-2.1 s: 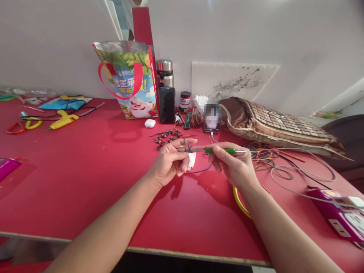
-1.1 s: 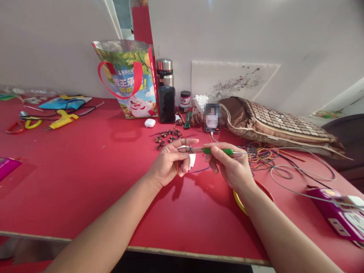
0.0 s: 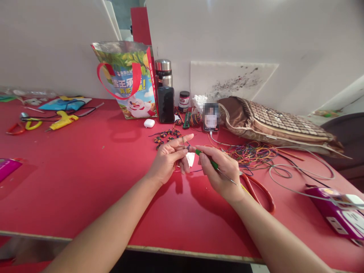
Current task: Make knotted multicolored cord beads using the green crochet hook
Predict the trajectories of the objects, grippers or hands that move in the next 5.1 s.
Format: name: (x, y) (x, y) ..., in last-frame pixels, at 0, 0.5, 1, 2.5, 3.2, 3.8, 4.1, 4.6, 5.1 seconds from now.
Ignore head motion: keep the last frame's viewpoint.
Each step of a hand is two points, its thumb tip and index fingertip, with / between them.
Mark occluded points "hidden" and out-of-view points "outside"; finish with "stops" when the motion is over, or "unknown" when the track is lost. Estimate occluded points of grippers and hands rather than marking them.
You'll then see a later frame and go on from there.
green crochet hook: (207, 159) (202, 157) (201, 157) (214, 152) (203, 159) (207, 156) (204, 160) (213, 155) (218, 157)
left hand: (191, 150)/(193, 135) (188, 147)/(190, 134) (187, 147)/(188, 131) (185, 147)/(193, 135) (184, 145)/(188, 130) (187, 146)/(189, 129) (182, 147)/(186, 129) (180, 153)/(193, 134) (179, 156)/(195, 142)
right hand: (202, 156)/(193, 150) (198, 156)/(191, 146) (197, 158)/(189, 145) (209, 149)/(203, 145) (197, 157)/(190, 146) (200, 156)/(193, 147) (196, 158)/(188, 147) (207, 157)/(201, 148) (213, 158)/(205, 151)

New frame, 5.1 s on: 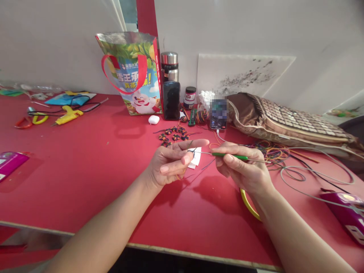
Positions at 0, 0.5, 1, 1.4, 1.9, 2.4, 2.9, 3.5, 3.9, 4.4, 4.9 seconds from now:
green crochet hook: (230, 156) (233, 156) (234, 158) (232, 157) (233, 158) (226, 152) (238, 158) (241, 160) (249, 161) (241, 171) (232, 177)
multicolored cord with knot: (192, 152) (193, 154) (195, 158) (195, 159) (197, 162) (199, 150) (206, 158) (210, 167) (210, 165) (208, 159) (205, 154)
left hand: (186, 154)/(204, 139) (184, 158)/(205, 142) (189, 161)/(210, 147) (191, 162)/(215, 149) (193, 164)/(213, 154) (198, 151)/(208, 139) (208, 158)/(221, 149) (210, 165)/(226, 158) (213, 165)/(222, 154) (212, 160)/(219, 144) (208, 153)/(213, 134)
right hand: (224, 157)/(215, 150) (228, 157)/(219, 151) (231, 159)/(222, 155) (230, 158)/(219, 155) (232, 159)/(221, 158) (225, 148)/(215, 145) (230, 155)/(224, 154) (234, 158)/(228, 160) (234, 158)/(231, 161) (224, 167)/(221, 163) (218, 169)/(215, 161)

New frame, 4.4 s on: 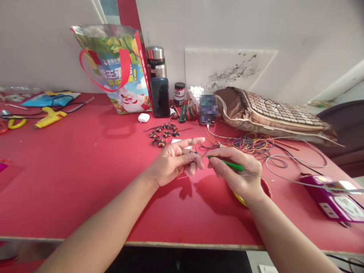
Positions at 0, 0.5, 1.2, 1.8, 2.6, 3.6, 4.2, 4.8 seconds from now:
green crochet hook: (226, 163) (218, 170) (213, 168) (220, 162) (228, 160) (219, 156) stops
left hand: (199, 155)/(207, 139) (195, 148)/(200, 130) (196, 149)/(200, 131) (196, 153)/(204, 135) (191, 160)/(207, 145) (195, 151)/(205, 135) (202, 157)/(211, 142) (197, 161)/(214, 147)
right hand: (211, 161)/(208, 157) (205, 164)/(202, 155) (201, 162)/(199, 153) (207, 158)/(203, 157) (220, 157)/(217, 157) (208, 154)/(204, 148) (202, 156)/(208, 156) (204, 159)/(207, 158)

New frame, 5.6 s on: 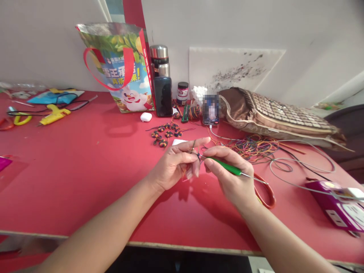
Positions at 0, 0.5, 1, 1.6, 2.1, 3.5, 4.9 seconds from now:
green crochet hook: (225, 165) (225, 167) (222, 176) (215, 172) (212, 174) (205, 172) (213, 164)
multicolored cord with knot: (198, 155) (196, 154) (192, 153) (191, 152) (191, 149) stops
left hand: (198, 157)/(212, 140) (197, 157)/(211, 143) (191, 152)/(199, 133) (191, 153)/(199, 132) (193, 150)/(196, 129) (193, 150)/(196, 130) (189, 151)/(202, 130)
right hand: (205, 161)/(206, 156) (207, 162)/(206, 158) (203, 168)/(198, 160) (205, 169)/(195, 156) (201, 168)/(192, 153) (198, 167)/(192, 152) (205, 159)/(201, 154)

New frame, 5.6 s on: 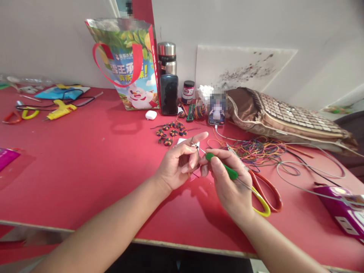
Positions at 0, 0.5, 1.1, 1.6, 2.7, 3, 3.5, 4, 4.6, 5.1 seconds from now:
green crochet hook: (222, 166) (223, 177) (235, 171) (234, 172) (227, 170) (226, 170) (226, 171) (220, 175) (223, 175) (226, 174)
multicolored cord with knot: (197, 147) (201, 152) (205, 153) (206, 153) (200, 148) (200, 149) (198, 149) (195, 151) (193, 151) (192, 150)
left hand: (196, 150)/(211, 132) (204, 155)/(217, 144) (205, 149)/(216, 143) (207, 152)/(217, 142) (198, 150)/(207, 129) (200, 151)/(210, 130) (199, 151)/(211, 137) (194, 154)/(208, 129) (192, 152)/(207, 127) (191, 152)/(207, 125)
right hand: (213, 160)/(208, 155) (208, 165)/(203, 156) (214, 159)/(208, 153) (213, 159)/(208, 152) (214, 161)/(207, 152) (214, 160)/(206, 153) (215, 161)/(206, 155) (207, 169)/(203, 157) stops

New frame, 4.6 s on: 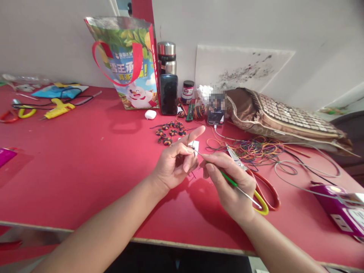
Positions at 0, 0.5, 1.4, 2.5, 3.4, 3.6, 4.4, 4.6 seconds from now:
green crochet hook: (222, 174) (226, 173) (230, 171) (235, 164) stops
multicolored cord with knot: (193, 150) (192, 149) (190, 152) (194, 159) (198, 158) (197, 159) (197, 152) (199, 151)
left hand: (192, 151)/(206, 127) (191, 151)/(207, 125) (188, 155)/(211, 134) (192, 161)/(218, 151) (198, 162)/(219, 153) (195, 164)/(221, 155) (196, 154)/(212, 143) (195, 153)/(209, 143)
right hand: (208, 168)/(202, 158) (210, 168)/(203, 158) (213, 166)/(206, 160) (221, 163)/(213, 160) (224, 158)/(215, 158) (223, 161)/(214, 160) (219, 163)/(211, 157) (221, 161)/(214, 153)

